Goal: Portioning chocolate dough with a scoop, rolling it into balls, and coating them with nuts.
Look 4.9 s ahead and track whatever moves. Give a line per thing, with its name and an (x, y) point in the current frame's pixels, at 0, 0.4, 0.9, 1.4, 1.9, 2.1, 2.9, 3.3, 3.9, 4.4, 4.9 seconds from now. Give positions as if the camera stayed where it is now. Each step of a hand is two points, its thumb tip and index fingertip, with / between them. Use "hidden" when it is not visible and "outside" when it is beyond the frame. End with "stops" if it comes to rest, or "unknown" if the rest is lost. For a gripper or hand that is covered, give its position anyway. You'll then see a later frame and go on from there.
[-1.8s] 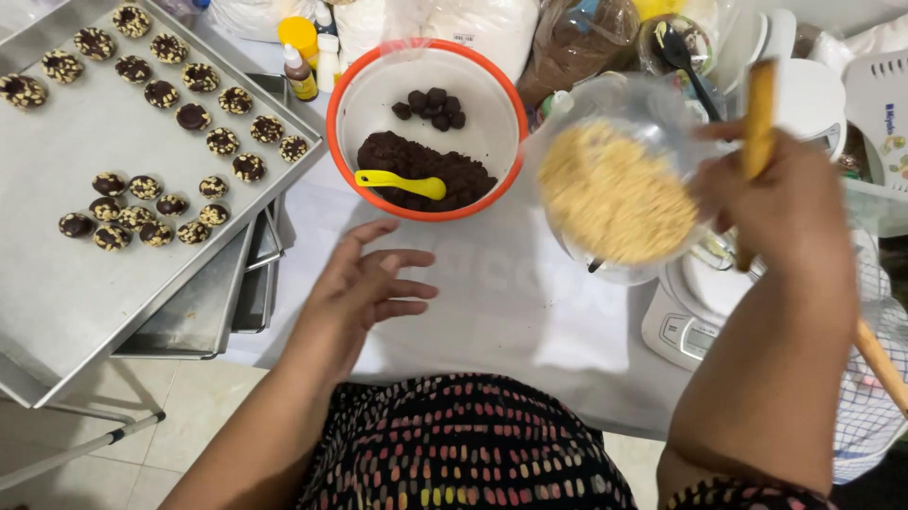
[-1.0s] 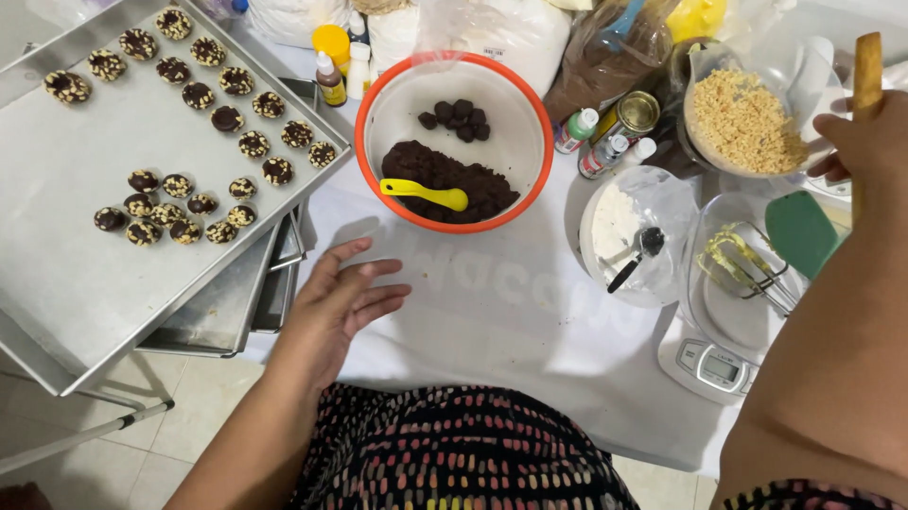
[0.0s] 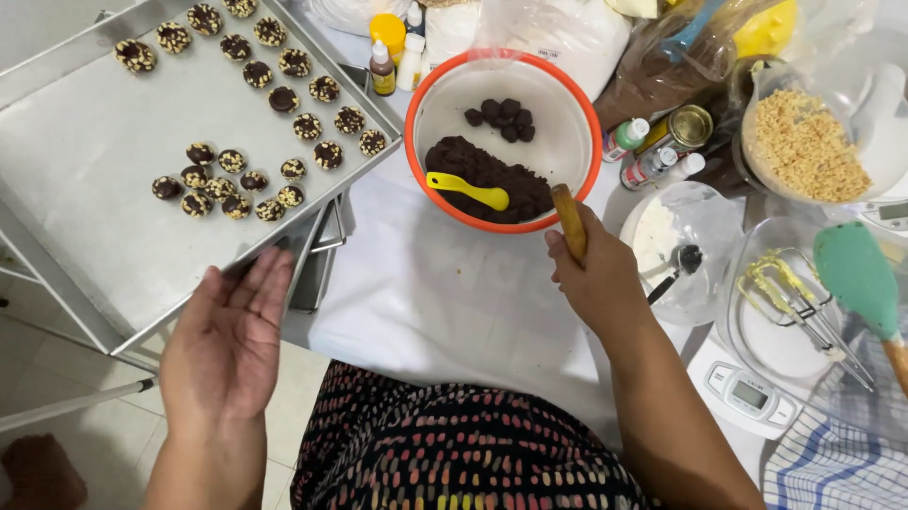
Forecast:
wooden stick: (575, 237) (546, 236) (532, 271) (590, 282) (595, 262) (605, 229) (310, 236) (671, 180) (669, 367) (640, 379) (634, 372)
orange-rimmed bowl of chocolate dough: (502, 140) (503, 139) (504, 166) (490, 203) (485, 202) (482, 170) (298, 147) (174, 132) stops
metal baking tray with nut-coated cookies: (184, 156) (183, 153) (140, 139) (153, 86) (221, 65) (250, 53) (271, 39) (374, 110) (472, 233) (464, 257) (475, 266)
left hand: (218, 271)/(243, 264) (219, 261)/(222, 264) (158, 268)/(160, 280) (92, 259)/(105, 266) (83, 225)/(94, 230) (48, 221)/(66, 217) (100, 208)/(142, 173) (256, 268)/(272, 285) (406, 363)/(411, 359) (419, 408)/(423, 378) (426, 395)/(422, 340)
right hand: (553, 235)/(557, 203) (537, 235)/(537, 213) (540, 279)/(525, 248) (565, 253)/(574, 250) (573, 237)/(578, 239) (579, 202)/(590, 204) (455, 128)/(431, 107) (622, 208)/(628, 179) (639, 346)/(632, 328) (608, 362)/(604, 353) (607, 355)/(604, 332)

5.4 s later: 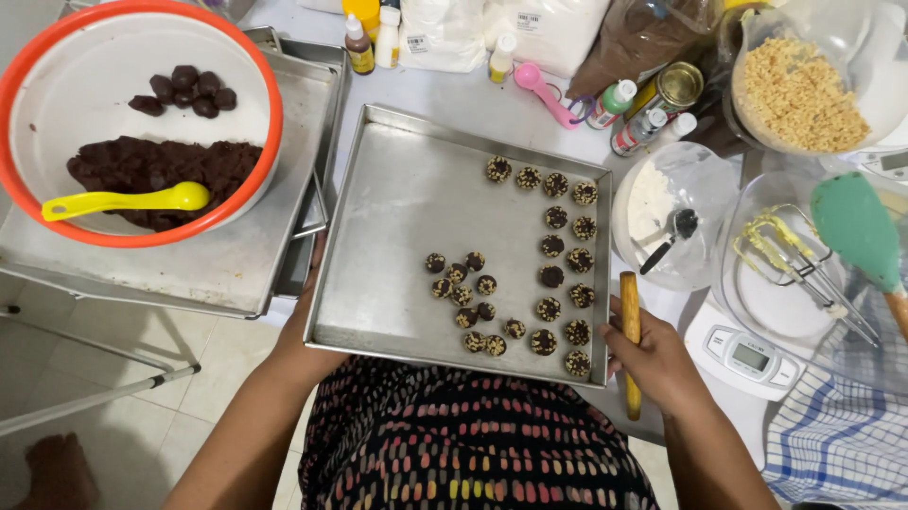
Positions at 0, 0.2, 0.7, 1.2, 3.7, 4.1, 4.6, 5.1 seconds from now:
wooden stick: (631, 344) (630, 343) (630, 334) (608, 280) (837, 228) stops
metal baking tray with nut-coated cookies: (465, 248) (464, 250) (474, 242) (468, 199) (461, 193) stops
left hand: (391, 306)/(353, 236) (377, 300)/(329, 221) (315, 293)/(331, 255) (333, 289)/(336, 247) (552, 160)/(579, 127) (551, 144)/(583, 109) (548, 142)/(579, 112) (571, 180)/(591, 138)
right hand: (606, 329)/(607, 301) (606, 329)/(608, 303) (604, 319)/(609, 292) (580, 290)/(601, 269) outside/(885, 175) outside/(901, 155) outside/(894, 153) outside/(890, 155)

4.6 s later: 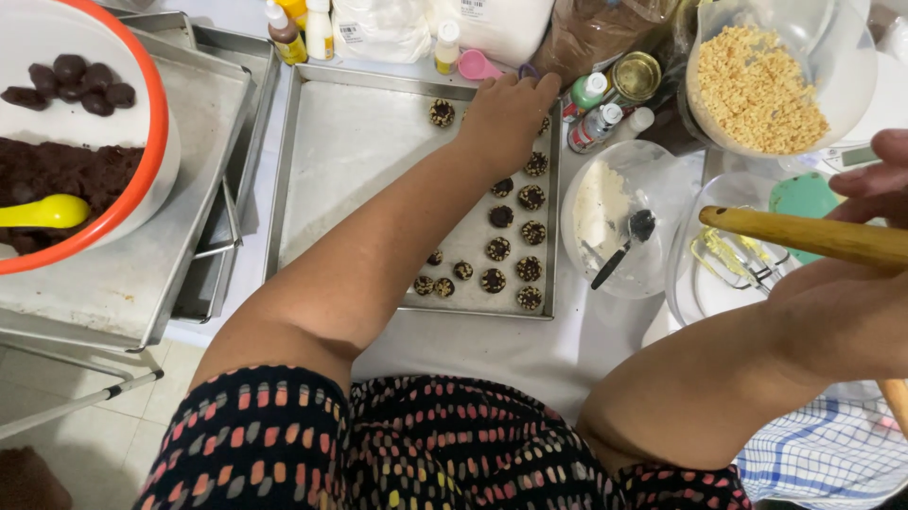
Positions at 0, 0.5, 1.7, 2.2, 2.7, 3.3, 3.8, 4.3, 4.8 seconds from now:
wooden stick: (820, 235) (817, 231) (804, 233) (800, 230) (794, 228) (797, 229) (795, 229) (784, 225) (788, 227)
left hand: (513, 130)/(546, 96) (539, 172)/(560, 125) (529, 193)/(557, 163) (486, 147)/(514, 115) (499, 184)/(505, 156) (532, 240)/(551, 197) (529, 224)/(545, 190) (494, 216)/(508, 183) (498, 217)/(517, 184)
right hand: outside/(886, 148) outside/(881, 150) outside/(860, 148) outside/(858, 144) (907, 196)/(850, 139) outside/(857, 143) outside/(852, 143) (907, 198)/(828, 134) (907, 199)/(832, 137)

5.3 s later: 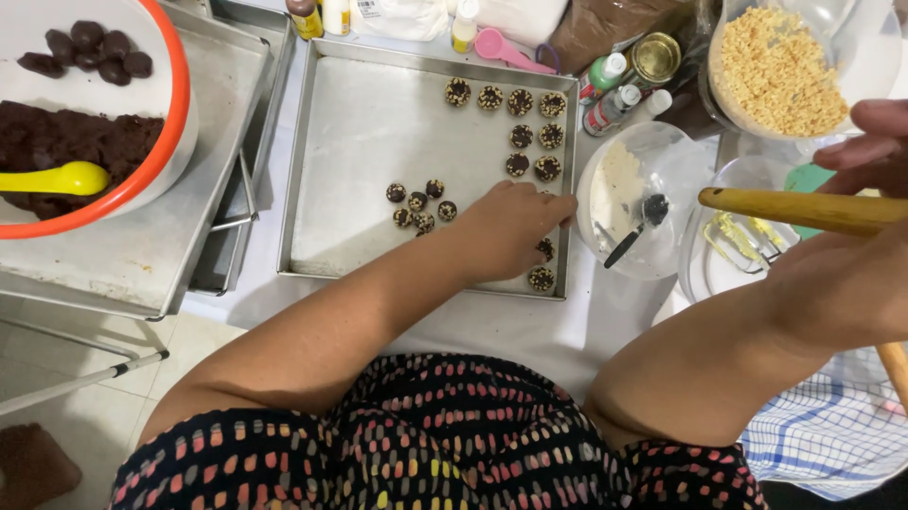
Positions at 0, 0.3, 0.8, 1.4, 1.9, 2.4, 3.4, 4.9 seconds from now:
left hand: (536, 257)/(559, 222) (541, 255)/(559, 228) (537, 248)/(564, 226) (540, 242)/(562, 213) (503, 228)/(519, 202) (507, 230)/(524, 204) (504, 278)/(520, 241) (472, 210)/(515, 184)

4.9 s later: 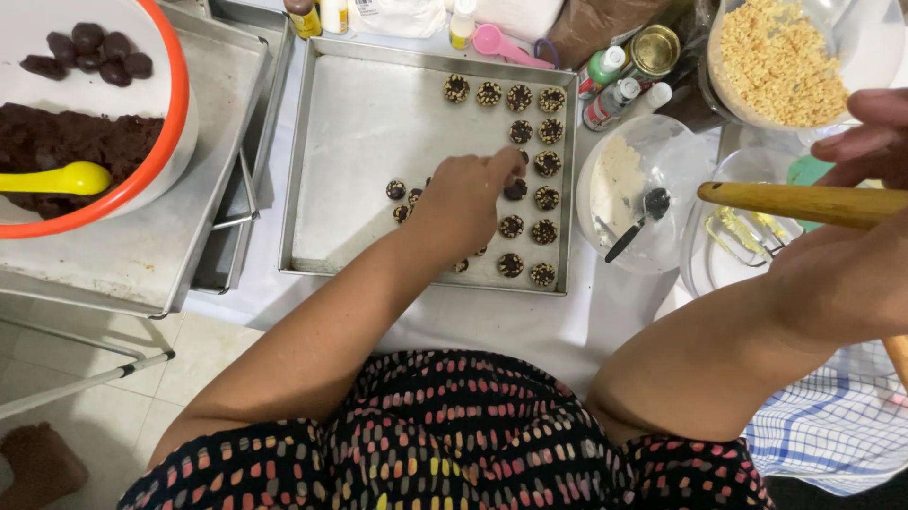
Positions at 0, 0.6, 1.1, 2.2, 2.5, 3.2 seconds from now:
left hand: (472, 206)/(515, 179) (488, 198)/(531, 165) (489, 167)/(530, 138) (527, 265)/(563, 250) (531, 265)/(562, 253) (508, 223)/(539, 202)
right hand: outside/(865, 107) outside/(869, 106) outside/(862, 110) outside/(866, 109) outside/(869, 111) outside/(884, 119)

